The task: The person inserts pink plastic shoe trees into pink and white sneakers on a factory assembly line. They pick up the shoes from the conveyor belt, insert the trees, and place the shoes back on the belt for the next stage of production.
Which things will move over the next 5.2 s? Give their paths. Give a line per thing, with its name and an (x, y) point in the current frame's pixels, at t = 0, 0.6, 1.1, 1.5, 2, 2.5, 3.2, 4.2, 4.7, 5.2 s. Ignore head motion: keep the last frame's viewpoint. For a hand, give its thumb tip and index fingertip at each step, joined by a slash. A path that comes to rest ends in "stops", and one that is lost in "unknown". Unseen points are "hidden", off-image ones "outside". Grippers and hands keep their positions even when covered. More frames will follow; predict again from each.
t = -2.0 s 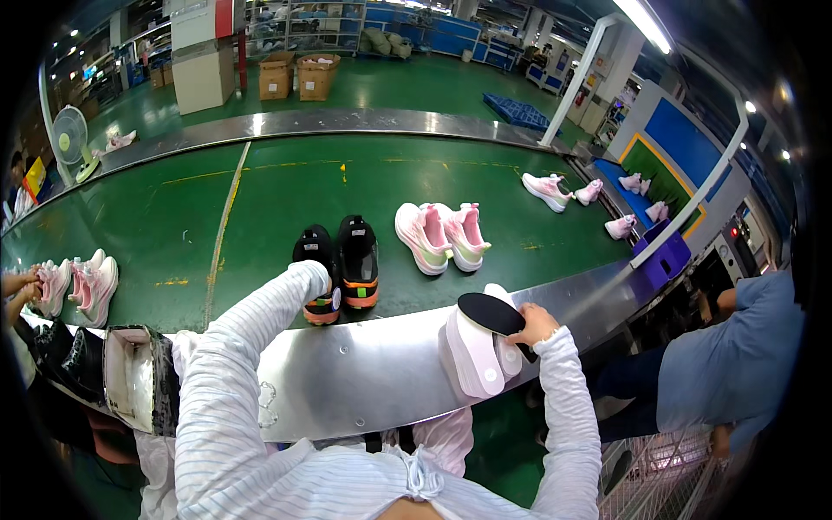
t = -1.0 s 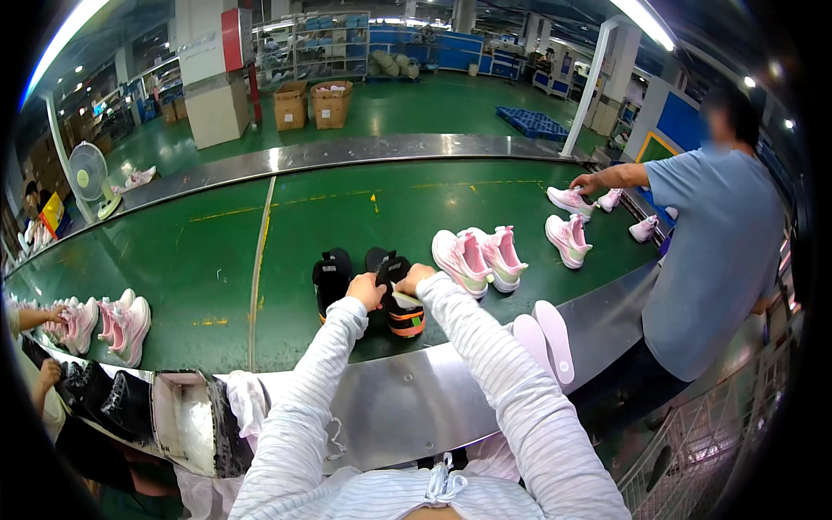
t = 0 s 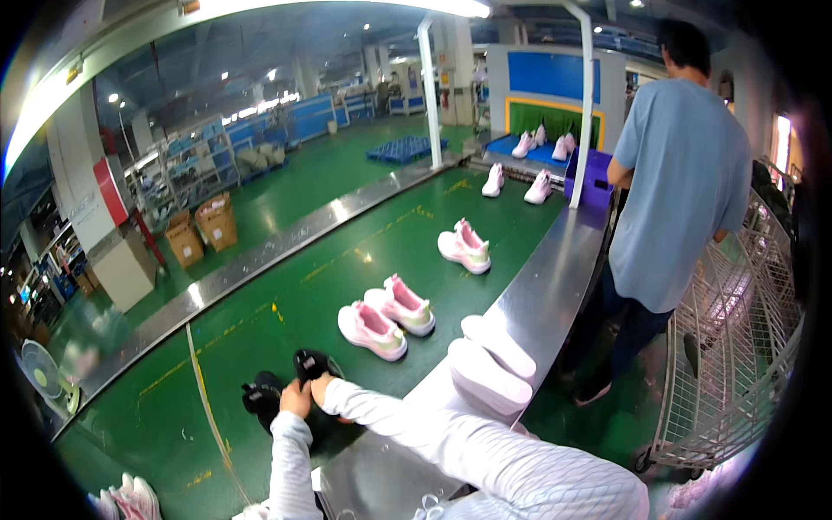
black sneaker with orange heel: (318, 374) (325, 387) (332, 398) (311, 397) stops
pink and white sneaker: (372, 331) (372, 331) (372, 331) (372, 331) (381, 353) (387, 359) (372, 351) (381, 360) stops
pink and white sneaker: (400, 305) (400, 305) (400, 305) (400, 305) (400, 305) (400, 305) (400, 305) (404, 333) stops
pale pink insole: (490, 373) (490, 373) (490, 373) (483, 369) (482, 334) (400, 350) hidden hidden hidden hidden
pale pink insole: hidden hidden hidden hidden hidden hidden (520, 324) (520, 324) (517, 315) (533, 287)
left hand: (311, 385)/(300, 381) (336, 399)/(331, 402) (338, 416)/(335, 420) (303, 402)/(297, 402) (417, 364)/(406, 365) (374, 342)/(367, 342) (364, 358)/(364, 345) (390, 353)/(379, 349) (387, 385)/(381, 380) (358, 351)/(364, 352)
right hand: (316, 392)/(319, 389) (424, 470)/(419, 468) (429, 458)/(424, 455) (497, 384)/(494, 350) (507, 357)/(504, 336) (421, 348)/(422, 339) (363, 365)/(363, 361) (448, 340)/(441, 327) (518, 335)/(522, 309) (530, 313)/(536, 292)

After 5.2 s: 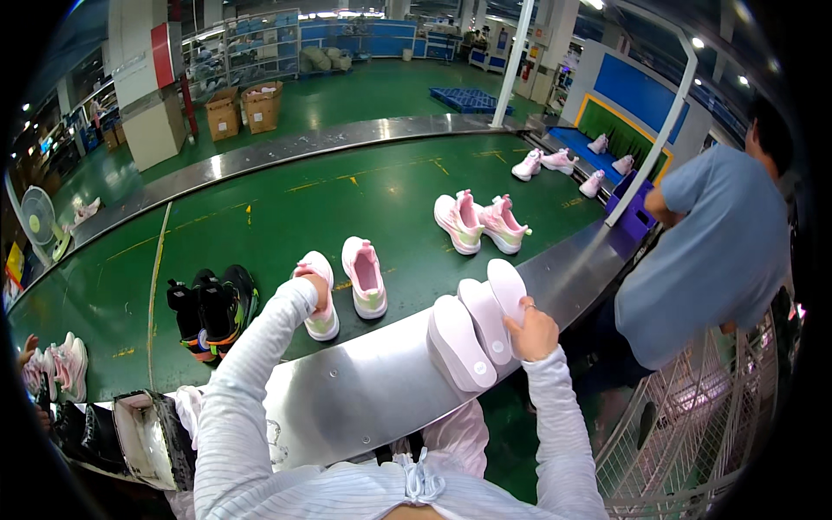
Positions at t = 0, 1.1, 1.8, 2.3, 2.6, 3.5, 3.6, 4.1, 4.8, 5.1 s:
pink and white sneaker: (458, 221) (458, 221) (458, 221) (458, 221) (458, 221) (457, 224) (456, 226) (412, 262) (405, 270) (398, 260)
pale pink insole: (463, 341) (463, 341) (463, 341) (463, 341) (463, 341) (476, 319) (481, 318) (494, 316) (407, 264) hidden
left hand: (305, 278)/(312, 282) (349, 277)/(352, 263) (372, 280)/(369, 279) (364, 298)/(359, 299) (347, 311)/(343, 313) (456, 246)/(455, 229) (460, 248)/(455, 238) (413, 283)/(406, 266) (391, 247)/(385, 250) (390, 254)/(386, 257)
right hand: (495, 320)/(514, 300) (346, 280)/(350, 280) (408, 380)/(406, 376) (403, 401)/(401, 397) (412, 396)/(410, 392) (473, 344)/(473, 327) (477, 344)/(482, 324) (499, 343)/(509, 312) (423, 271)/(425, 270) (385, 270)/(391, 269)

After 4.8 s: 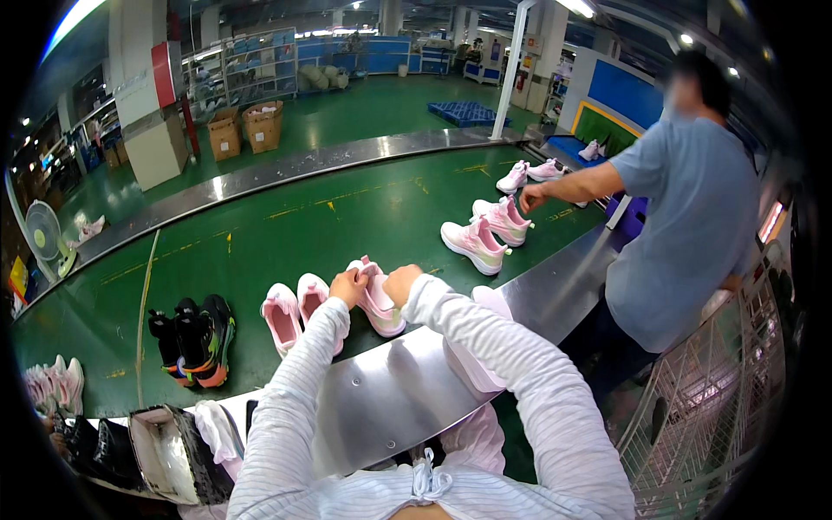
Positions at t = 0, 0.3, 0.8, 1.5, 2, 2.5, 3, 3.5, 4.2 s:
pink and white sneaker: (376, 298) (371, 287) (365, 285) (358, 307) (353, 305) (362, 310) (349, 284) stops
pink and white sneaker: (473, 244) (473, 244) (473, 244) (461, 248) (399, 283) (398, 287) (398, 287) (396, 287) (377, 279)
pale pink insole: hidden (506, 320) (506, 320) (506, 320) (508, 320) (510, 319) (511, 308) (460, 298) hidden
left hand: (365, 274)/(360, 276) (365, 280)/(362, 283) (360, 281)/(359, 277) (353, 305)/(348, 302) (349, 309)/(343, 304) (365, 329)/(360, 324) (357, 299)/(351, 290) (383, 265)/(379, 255) (378, 275)/(374, 268)
right hand: (396, 298)/(398, 296) (361, 297)/(368, 295) (350, 292)/(353, 294) (474, 260)/(482, 247) (416, 311)/(406, 299) (518, 341)/(525, 313) (512, 327)/(525, 295) (462, 299)/(458, 301) (367, 282)/(369, 281)

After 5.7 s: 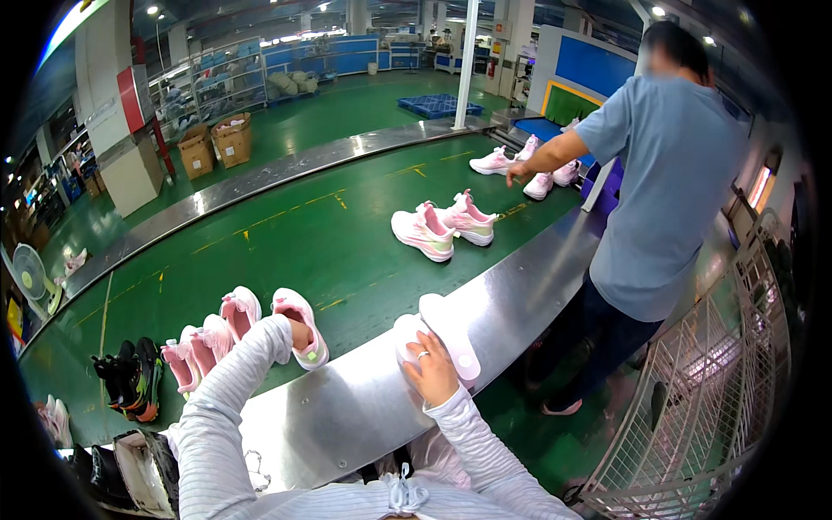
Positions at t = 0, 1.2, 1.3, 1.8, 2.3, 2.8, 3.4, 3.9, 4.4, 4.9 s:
pink and white sneaker: (300, 328) (266, 335) (269, 340) (261, 331) stops
pink and white sneaker: (422, 231) (432, 236) (424, 243) (323, 309) (327, 315) (330, 314) (314, 303) (327, 304) (322, 316) (309, 316)
pink and white sneaker: (465, 218) (457, 220) (449, 224) (353, 291) stops
pale pink insole: (416, 351) (416, 351) (416, 351) (443, 355) (442, 345) (377, 308) hidden hidden hidden hidden
pale pink insole: hidden hidden hidden hidden hidden hidden (479, 318) (479, 318) (466, 309) (452, 300)
left hand: (302, 333)/(297, 330) (275, 350)/(275, 347) (289, 354)/(289, 345) (345, 345)/(336, 331) (327, 303)/(310, 293) (323, 288)/(320, 297) (319, 307)/(320, 303) (316, 303)/(317, 299) (321, 321)/(317, 324) (306, 312)/(305, 312)
right hand: (409, 365)/(413, 347) (447, 252)/(454, 240) (426, 256)/(434, 248) (412, 336)/(413, 307) (440, 375)/(446, 339) (395, 328)/(398, 327) (320, 308)/(326, 308) (320, 320)/(321, 316) (446, 326)/(457, 307) (446, 321)/(456, 303)

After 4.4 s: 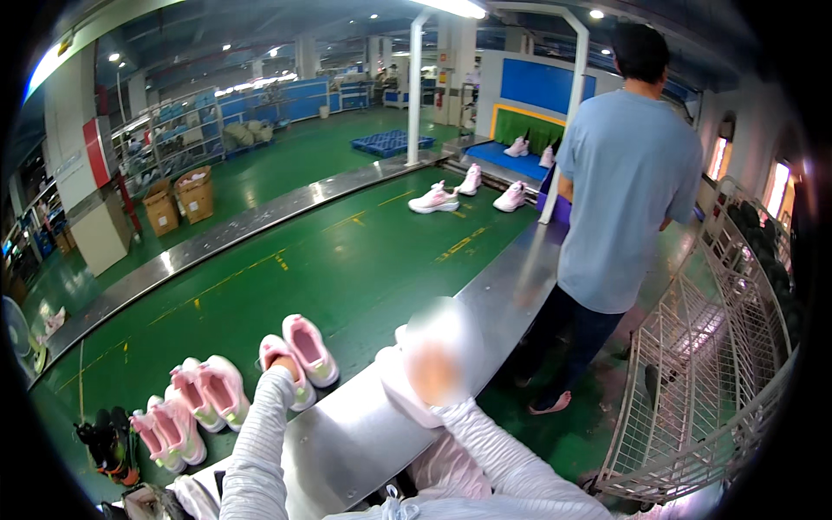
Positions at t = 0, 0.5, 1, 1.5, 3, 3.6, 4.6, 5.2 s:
pink and white sneaker: (286, 370) (280, 370) (280, 373) (271, 354) stops
pink and white sneaker: (309, 350) (309, 350) (309, 350) (312, 345) (305, 342) (309, 358) (293, 374) (304, 359)
pale pink insole: (429, 350) (413, 343) (417, 342) (444, 340) hidden hidden hidden hidden
left hand: (288, 375)/(286, 378) (275, 366)/(274, 367) (280, 388)/(281, 387) (322, 363)/(316, 353) (298, 343)/(293, 336) (308, 364)/(303, 359) (291, 401)/(283, 398) (340, 427)/(332, 410)
right hand: (409, 370)/(418, 349) (408, 365)/(416, 345) (424, 360)/(432, 338) (443, 362)/(457, 326) (294, 354)/(297, 351) (392, 360)/(398, 346) (423, 345)/(414, 334) (454, 266)/(454, 257)

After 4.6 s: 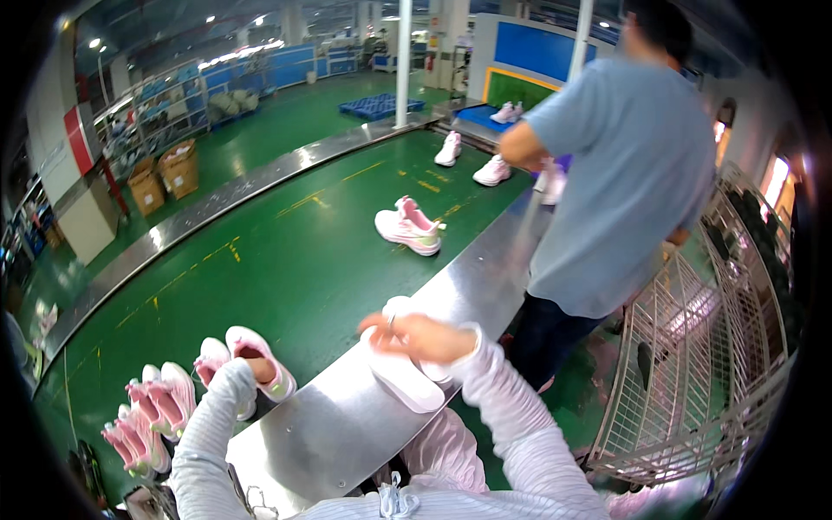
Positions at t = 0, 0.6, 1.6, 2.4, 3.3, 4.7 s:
pink and white sneaker: (260, 361) (265, 355) (252, 342) stops
pink and white sneaker: (410, 227) (419, 229) (312, 317) (313, 324) (293, 315) (302, 333)
pale pink insole: (403, 373) (403, 373) (404, 356) hidden hidden hidden
left hand: (262, 388)/(254, 385) (305, 421)/(296, 405) (341, 344)/(334, 328) (306, 314)/(296, 298) (288, 323)/(285, 299) (308, 356)/(305, 355)
right hand: (381, 347)/(373, 332) (434, 243)/(435, 232) (419, 377)/(418, 340) (315, 334)/(320, 327) (287, 328)/(290, 323) (428, 295)/(428, 272)

